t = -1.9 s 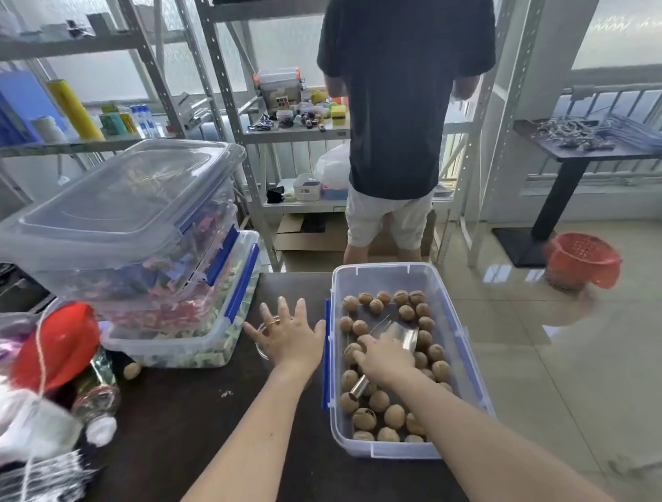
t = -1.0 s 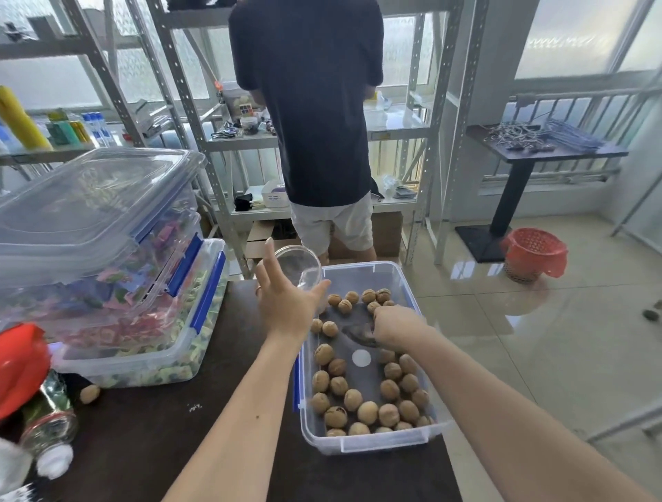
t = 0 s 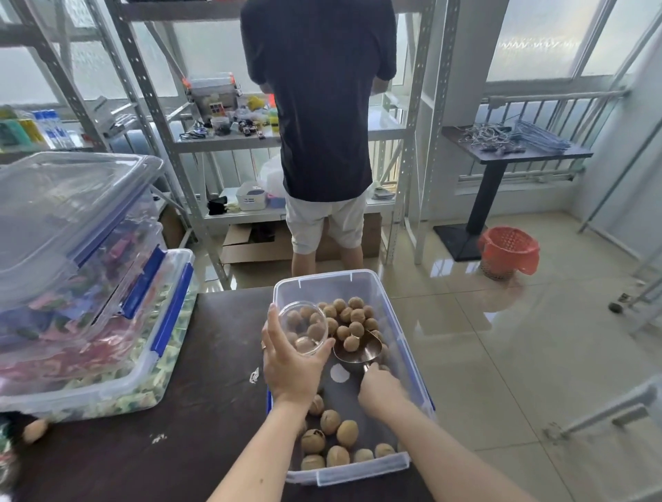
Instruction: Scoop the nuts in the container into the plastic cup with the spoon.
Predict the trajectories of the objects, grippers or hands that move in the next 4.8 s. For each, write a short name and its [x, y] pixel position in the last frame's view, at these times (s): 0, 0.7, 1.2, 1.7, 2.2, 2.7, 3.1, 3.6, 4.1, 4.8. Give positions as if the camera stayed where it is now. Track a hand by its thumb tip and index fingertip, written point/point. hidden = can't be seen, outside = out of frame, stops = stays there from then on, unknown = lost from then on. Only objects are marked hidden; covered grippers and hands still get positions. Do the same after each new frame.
clear plastic cup: [302, 331] [293, 341] [300, 342] [309, 345] [293, 332] [286, 323] [254, 291] [249, 293] [255, 293] [318, 316]
metal scoop: [360, 350] [345, 319] [349, 296] [350, 329] [392, 353] [338, 425] [326, 367] [318, 336] [322, 315] [362, 296]
left hand: [333, 340]/[278, 301] [327, 352]/[269, 318] [333, 353]/[280, 322] [332, 361]/[286, 323] [322, 340]/[266, 313] [317, 329]/[259, 306] [287, 293]/[227, 271] [282, 299]/[224, 275] [290, 299]/[230, 274] [350, 326]/[296, 293]
right hand: [372, 386]/[375, 370] [353, 360]/[358, 343] [387, 346]/[376, 342] [398, 327]/[385, 330] [420, 330]/[415, 333] [366, 408]/[365, 406] [335, 404]/[333, 400] [329, 370]/[324, 365] [331, 359]/[325, 345] [414, 325]/[413, 330]

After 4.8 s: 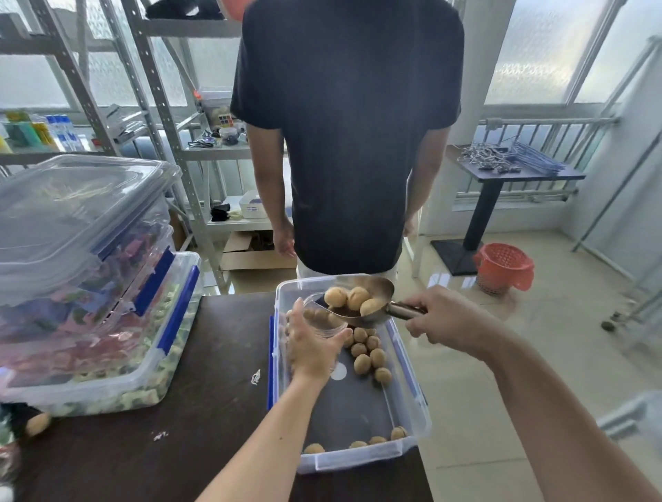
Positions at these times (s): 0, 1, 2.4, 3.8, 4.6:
clear plastic cup: [323, 319] [318, 325] [306, 337] [316, 333] [310, 323]
metal scoop: [366, 300] [364, 397] [347, 316] [356, 308] [351, 271]
left hand: [353, 330]/[302, 296] [348, 334]/[294, 305] [336, 350]/[285, 321] [345, 350]/[301, 313] [339, 336]/[294, 307]
right hand: [415, 327]/[414, 331] [386, 399]/[387, 397] [354, 357]/[355, 347] [402, 294]/[397, 301] [400, 279]/[395, 282]

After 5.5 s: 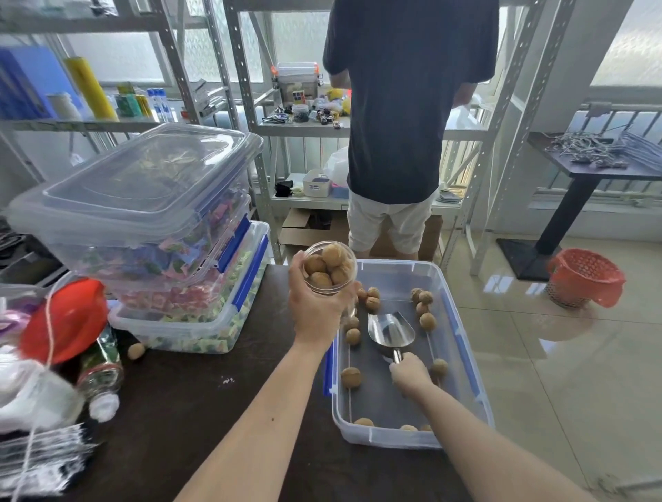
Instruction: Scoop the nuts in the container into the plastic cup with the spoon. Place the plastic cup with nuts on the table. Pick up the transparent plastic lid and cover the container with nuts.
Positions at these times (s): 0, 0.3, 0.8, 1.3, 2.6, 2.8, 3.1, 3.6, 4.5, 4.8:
clear plastic cup: [328, 271] [290, 282] [274, 341] [276, 354] stops
transparent plastic lid: [145, 174] [145, 174] [145, 174] [145, 174] [217, 161] [276, 155] [357, 188] [394, 286] [390, 335] [390, 335]
left hand: [359, 284]/[308, 250] [320, 291]/[270, 262] [301, 341]/[251, 321] [256, 314]/[212, 306] [125, 163]/[75, 154] [177, 157]/[167, 168] [296, 192]/[284, 213] [347, 295]/[332, 304] [346, 353]/[324, 355] [346, 356]/[324, 357]
right hand: [395, 367]/[396, 370] [379, 346]/[399, 332] [337, 302]/[354, 275] [294, 275]/[308, 242] [247, 198]/[250, 171] [323, 202]/[318, 176] [422, 237]/[421, 220] [457, 313]/[459, 332] [457, 368]/[463, 371] [456, 371]/[461, 378]

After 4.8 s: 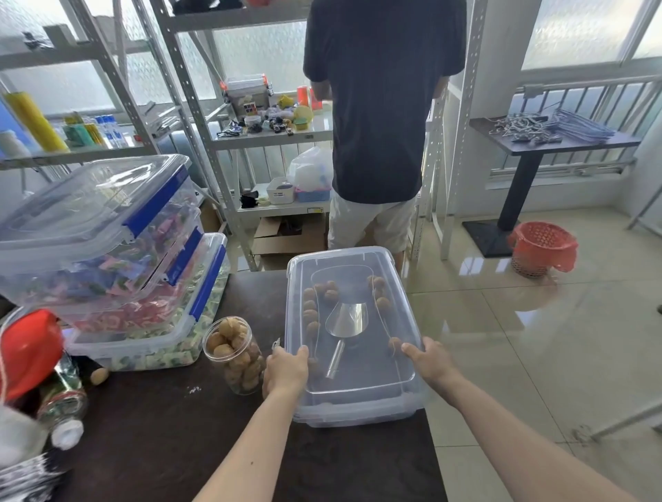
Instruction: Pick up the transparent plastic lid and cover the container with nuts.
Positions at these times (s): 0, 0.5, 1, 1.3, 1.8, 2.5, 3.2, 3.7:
left hand: [300, 345]/[282, 350] [303, 343]/[279, 347] [307, 333]/[289, 342] [303, 333]/[292, 342] [301, 326]/[286, 320] [307, 330]/[289, 344] [300, 332]/[292, 345] [307, 299]/[284, 297]
right hand: [402, 343]/[411, 349] [404, 333]/[421, 337] [398, 336]/[410, 332] [400, 335]/[405, 333] [402, 327]/[411, 311] [397, 333]/[408, 333] [405, 330]/[410, 332] [395, 296]/[414, 294]

